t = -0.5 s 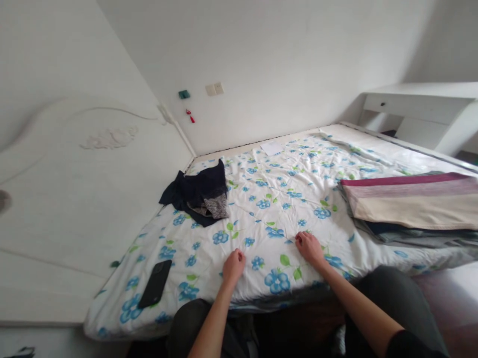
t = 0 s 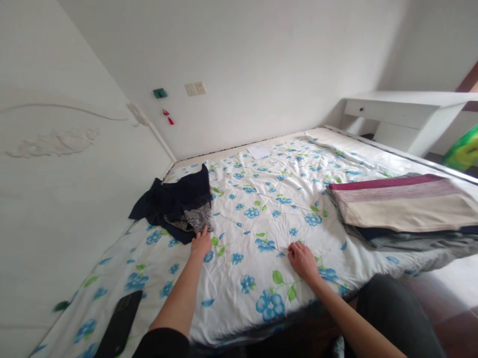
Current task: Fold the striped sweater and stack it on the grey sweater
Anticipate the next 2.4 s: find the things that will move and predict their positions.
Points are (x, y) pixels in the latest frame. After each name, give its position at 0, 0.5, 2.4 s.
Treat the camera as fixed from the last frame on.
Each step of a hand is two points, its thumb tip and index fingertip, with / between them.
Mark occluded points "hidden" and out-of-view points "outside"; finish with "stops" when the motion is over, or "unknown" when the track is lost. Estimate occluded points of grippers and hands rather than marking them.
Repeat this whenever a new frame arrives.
dark navy sweater with grey patterned lining: (187, 206) (189, 206) (276, 259)
left hand: (208, 240)/(212, 238) (176, 181)/(180, 180) (222, 237)/(215, 240)
right hand: (292, 251)/(289, 252) (292, 251)/(289, 252) (336, 218)/(332, 222)

